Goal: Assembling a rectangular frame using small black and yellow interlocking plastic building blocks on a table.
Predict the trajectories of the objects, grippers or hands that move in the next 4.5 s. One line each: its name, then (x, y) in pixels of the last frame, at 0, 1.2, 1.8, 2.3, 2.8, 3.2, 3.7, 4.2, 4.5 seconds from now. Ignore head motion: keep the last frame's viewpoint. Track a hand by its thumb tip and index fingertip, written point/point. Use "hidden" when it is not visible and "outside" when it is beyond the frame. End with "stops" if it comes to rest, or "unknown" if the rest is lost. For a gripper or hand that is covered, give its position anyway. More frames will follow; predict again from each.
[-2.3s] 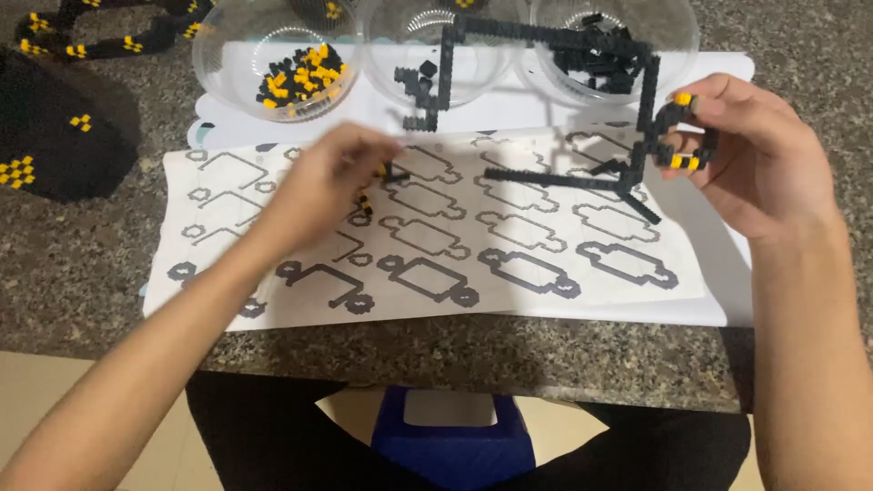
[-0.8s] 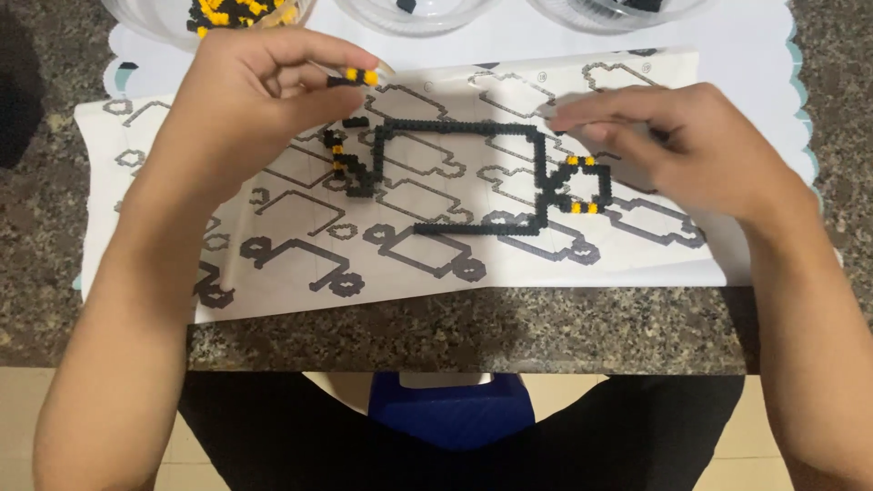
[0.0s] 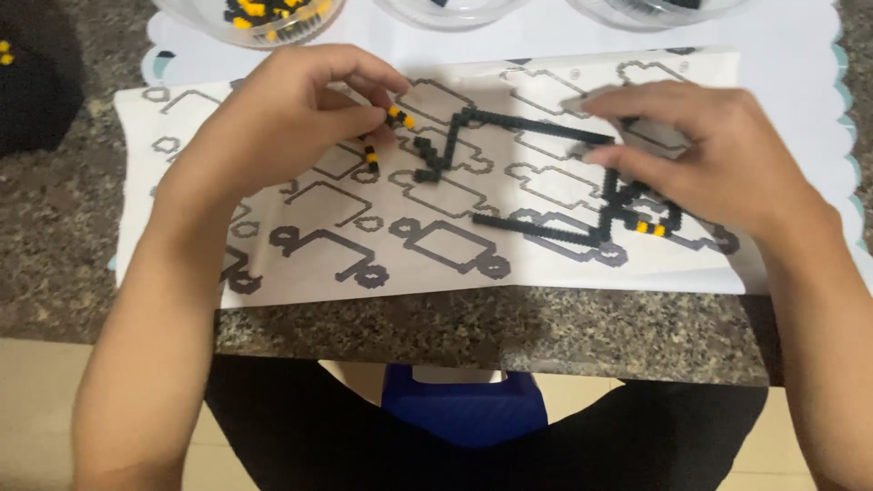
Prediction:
black rectangular block frame with yellow-striped loop: (539, 127) (561, 142) (553, 139) (567, 138) stops
L-shaped black and yellow block piece: (397, 116) hidden (417, 165) (425, 167) stops
left hand: (378, 108)/(403, 96) (457, 198)/(470, 175) (413, 175)/(432, 148) (423, 182)/(436, 154) (427, 189)/(442, 154) (423, 181)/(440, 148) (420, 154)/(439, 139) (425, 174)/(441, 150) (422, 155)/(436, 139)
right hand: (593, 164)/(585, 107) (611, 140)/(602, 116) (611, 135)/(598, 122) (650, 106)/(644, 84) (685, 61)/(684, 53) (667, 65)/(664, 56) (704, 37)/(703, 42) (726, 20)/(728, 47) (737, 12)/(726, 40)

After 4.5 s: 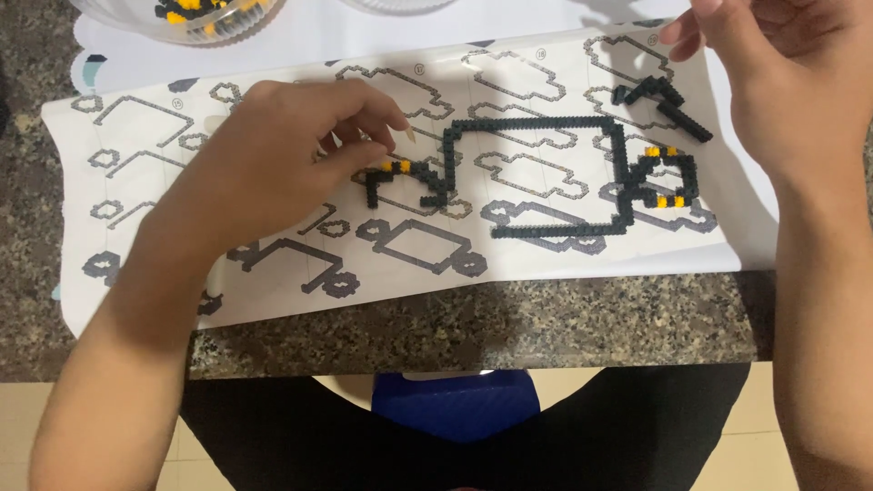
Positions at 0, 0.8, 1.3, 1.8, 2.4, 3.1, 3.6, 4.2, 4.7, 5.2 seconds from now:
left hand: (384, 152)/(398, 134) (364, 139)/(395, 122) (398, 177)/(410, 149) (386, 158)/(410, 137) (386, 182)/(407, 133) (394, 181)/(417, 142) (392, 154)/(411, 130) (393, 170)/(410, 138) (387, 185)/(408, 140) (387, 181)/(410, 140)

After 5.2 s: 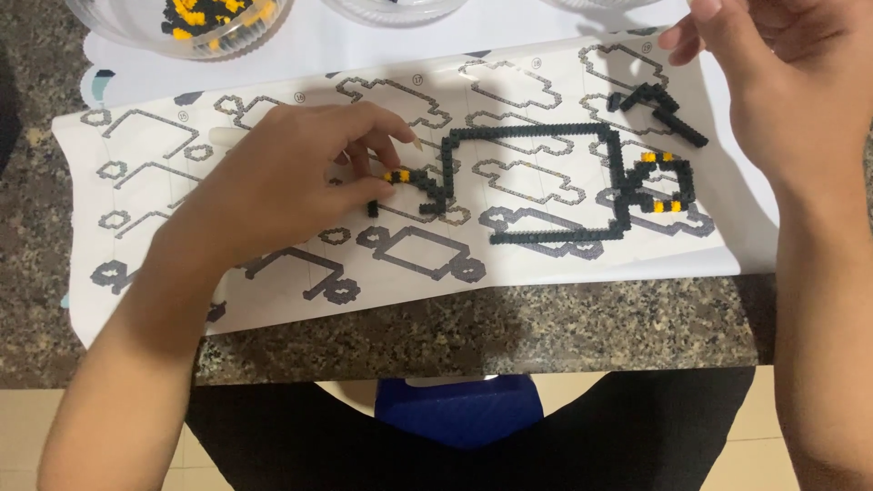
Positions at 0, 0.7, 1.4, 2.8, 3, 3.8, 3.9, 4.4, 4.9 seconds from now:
left hand: (384, 189)/(407, 149) (384, 191)/(406, 150) (391, 174)/(411, 128) (391, 176)/(418, 139) (391, 175)/(415, 138) (390, 175)/(416, 144) stops
right hand: outside/(695, 6) outside outside/(700, 10) outside/(682, 4) outside outside outside outside outside/(679, 21)

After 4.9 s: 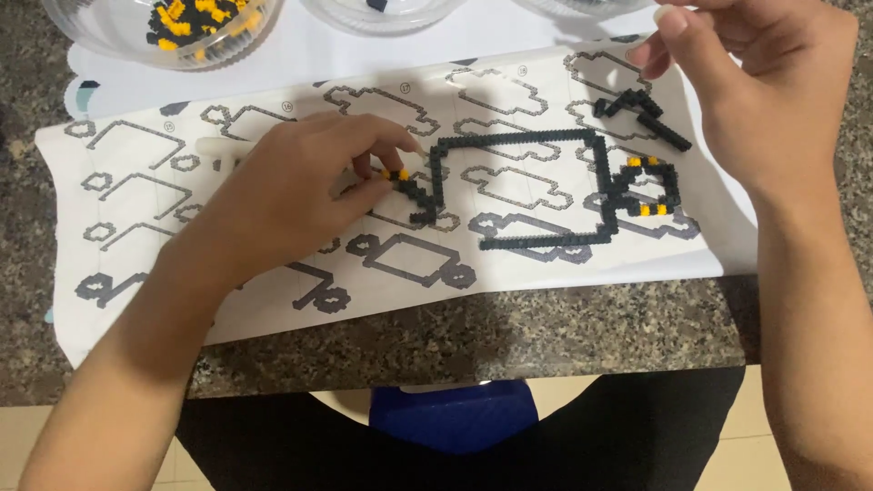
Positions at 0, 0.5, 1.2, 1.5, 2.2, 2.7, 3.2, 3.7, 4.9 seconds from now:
black rectangular block frame with yellow-striped loop: (522, 138) (522, 138) (519, 127) (521, 141) (521, 123) (544, 100) (573, 96) (567, 97) (556, 99)
L-shaped black and yellow block piece: (396, 175) (394, 178) (414, 155) (570, 201) (633, 183) (371, 118) (366, 131) (378, 139) (388, 142)
left hand: (386, 188)/(409, 154) (386, 191)/(410, 153) (403, 166)/(427, 122) (564, 216)/(587, 175) (617, 193)/(615, 168) (362, 113)/(359, 89) (362, 129)/(361, 108) (371, 131)/(391, 126) (380, 140)/(397, 133)
right hand: (669, 3)/(660, 30) (554, 204)/(532, 96) (558, 132)/(557, 73) (593, 119)/(583, 50) (616, 108)/(597, 51) (623, 101)/(611, 29) (635, 84)/(641, 13) (632, 87)/(633, 11) (624, 84)/(630, 12)

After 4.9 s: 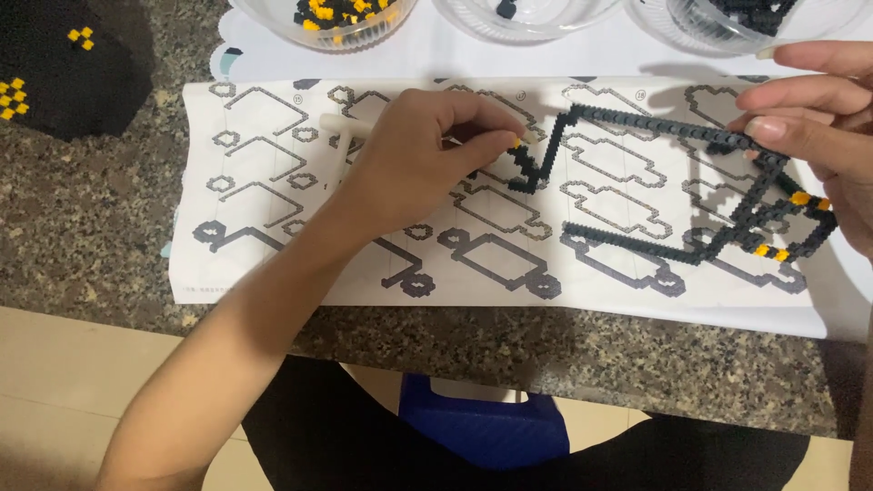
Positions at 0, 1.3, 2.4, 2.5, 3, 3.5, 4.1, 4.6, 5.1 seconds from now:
black rectangular block frame with yellow-striped loop: (668, 127) (664, 133) (605, 151) (607, 152) (609, 152) stops
L-shaped black and yellow block piece: (514, 142) (516, 147) (469, 181) stops
small white plastic hammer: (340, 150) (340, 150) (468, 175) (481, 137) (480, 134) (467, 171) (465, 173) (453, 153) (469, 145)
left hand: (509, 138)/(523, 134) (509, 141)/(523, 139) (440, 214)/(459, 169) (439, 206)/(461, 144) (432, 216)/(459, 150) (424, 231)/(456, 159) (422, 231)/(460, 159) (409, 220)/(442, 154) (431, 200)/(484, 132)
right hand: (756, 121)/(777, 49) (741, 120)/(766, 60) (657, 163)/(647, 139) (658, 162)/(646, 140) (661, 163)/(651, 141) (662, 162)/(652, 139) (667, 163)/(654, 137) (714, 148)/(684, 124) (809, 97)/(808, 64)

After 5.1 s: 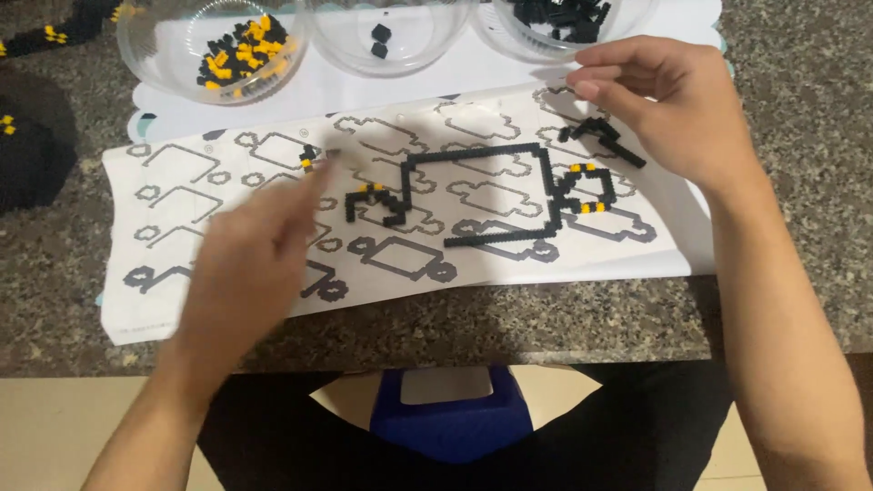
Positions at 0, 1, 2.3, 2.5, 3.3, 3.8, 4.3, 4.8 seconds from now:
small white plastic hammer: (338, 161) (271, 111) (293, 125) (298, 128) (308, 133) (311, 138) (328, 135) (329, 134)
tiny black block: (566, 134) (566, 134) (566, 134) (566, 134) (564, 135) (570, 114) (571, 108) (576, 84)
left hand: (310, 209)/(339, 149) (276, 116)/(272, 99) (289, 132)/(297, 116) (291, 135)/(299, 118) (298, 143)/(303, 123) (302, 145)/(308, 127) (307, 145)/(319, 127) (300, 140)/(315, 126)
right hand: (584, 87)/(577, 63) (605, 55)/(612, 47) (610, 58)/(621, 70) (619, 53)/(634, 70) (568, 140)/(555, 122) (571, 119)/(557, 107) (573, 111)/(554, 100) (581, 88)/(561, 70)

